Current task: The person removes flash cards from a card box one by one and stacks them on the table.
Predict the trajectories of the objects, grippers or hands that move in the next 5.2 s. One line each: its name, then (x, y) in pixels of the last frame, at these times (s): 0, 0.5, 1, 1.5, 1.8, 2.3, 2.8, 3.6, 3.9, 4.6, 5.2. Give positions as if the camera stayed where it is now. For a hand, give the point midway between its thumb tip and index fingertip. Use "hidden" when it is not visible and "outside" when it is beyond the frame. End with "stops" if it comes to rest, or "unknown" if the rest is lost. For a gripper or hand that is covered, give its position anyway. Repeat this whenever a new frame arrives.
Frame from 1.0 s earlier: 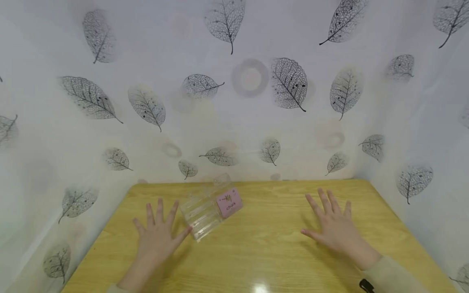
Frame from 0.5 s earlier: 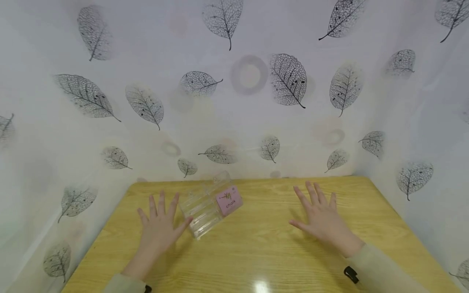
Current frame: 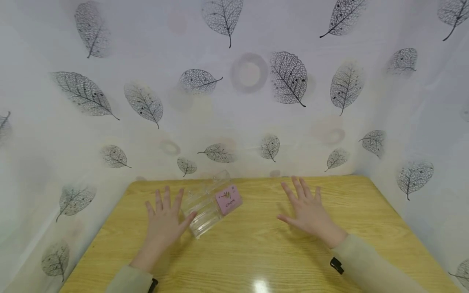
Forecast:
clear plastic card box: (210, 205) (210, 205) (210, 205) (210, 205) (211, 204) (214, 206) (220, 207) (227, 206) (231, 206) (241, 206) (246, 208)
pink "chalk" flash card: (229, 199) (229, 199) (229, 199) (229, 199) (228, 198) (229, 202) (235, 204) (245, 205) (248, 207) (256, 210) (261, 213)
left hand: (188, 200) (194, 197) (201, 194) (204, 194) (202, 194) (206, 197) (212, 199) unknown
right hand: (281, 199) (269, 195) (258, 195) (246, 193) (238, 192) (231, 192) (234, 193) (245, 194) (249, 195) (258, 199) (265, 203)

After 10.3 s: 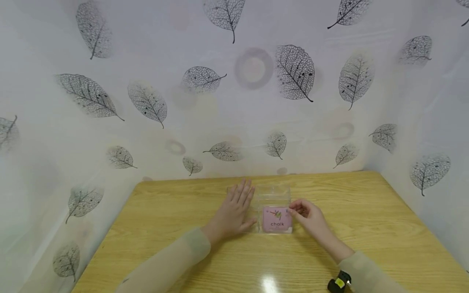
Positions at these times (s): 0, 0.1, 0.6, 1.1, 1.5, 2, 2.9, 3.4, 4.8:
pink "chalk" flash card: (277, 218) (277, 218) (278, 219) (278, 219) (278, 218) (278, 216) (282, 211) (288, 207) (309, 210)
right hand: (289, 210) (289, 211) (289, 213) (290, 212) (290, 210) (290, 208) (293, 201) (301, 198) (320, 202)

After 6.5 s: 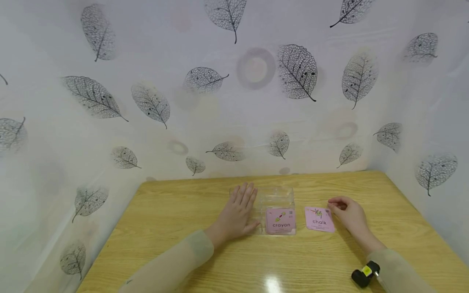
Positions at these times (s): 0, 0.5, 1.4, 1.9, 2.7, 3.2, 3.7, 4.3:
right hand: (330, 205) (328, 204) (319, 204) (313, 204) (303, 206) (298, 210) (295, 212) (293, 214)

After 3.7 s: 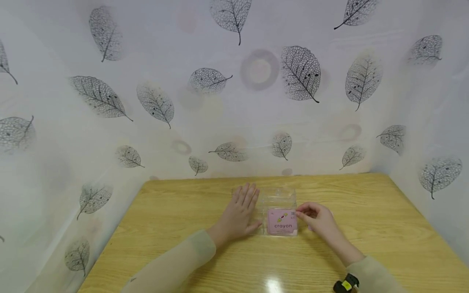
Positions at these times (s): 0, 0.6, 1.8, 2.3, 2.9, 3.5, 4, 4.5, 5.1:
pink "crayon" flash card: (282, 221) (283, 221) (283, 219) (283, 217) (285, 214) (288, 211) (291, 211) (295, 211) (300, 209)
right hand: (297, 213) (295, 215) (296, 212) (296, 211) (297, 208) (300, 204) (303, 203) (307, 202) (313, 201)

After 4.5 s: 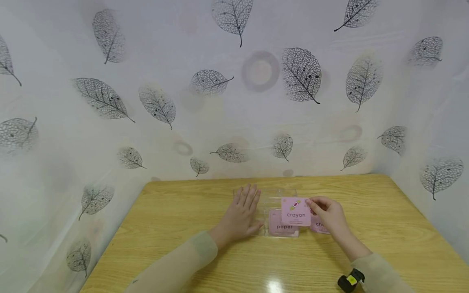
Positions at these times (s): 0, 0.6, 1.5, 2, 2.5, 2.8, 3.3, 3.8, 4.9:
pink "crayon" flash card: (296, 212) (301, 210) (312, 208) (317, 208) (322, 211) (323, 213) (325, 216) stops
right hand: (308, 203) (314, 201) (326, 200) (331, 200) (335, 203) (337, 205) (339, 208) stops

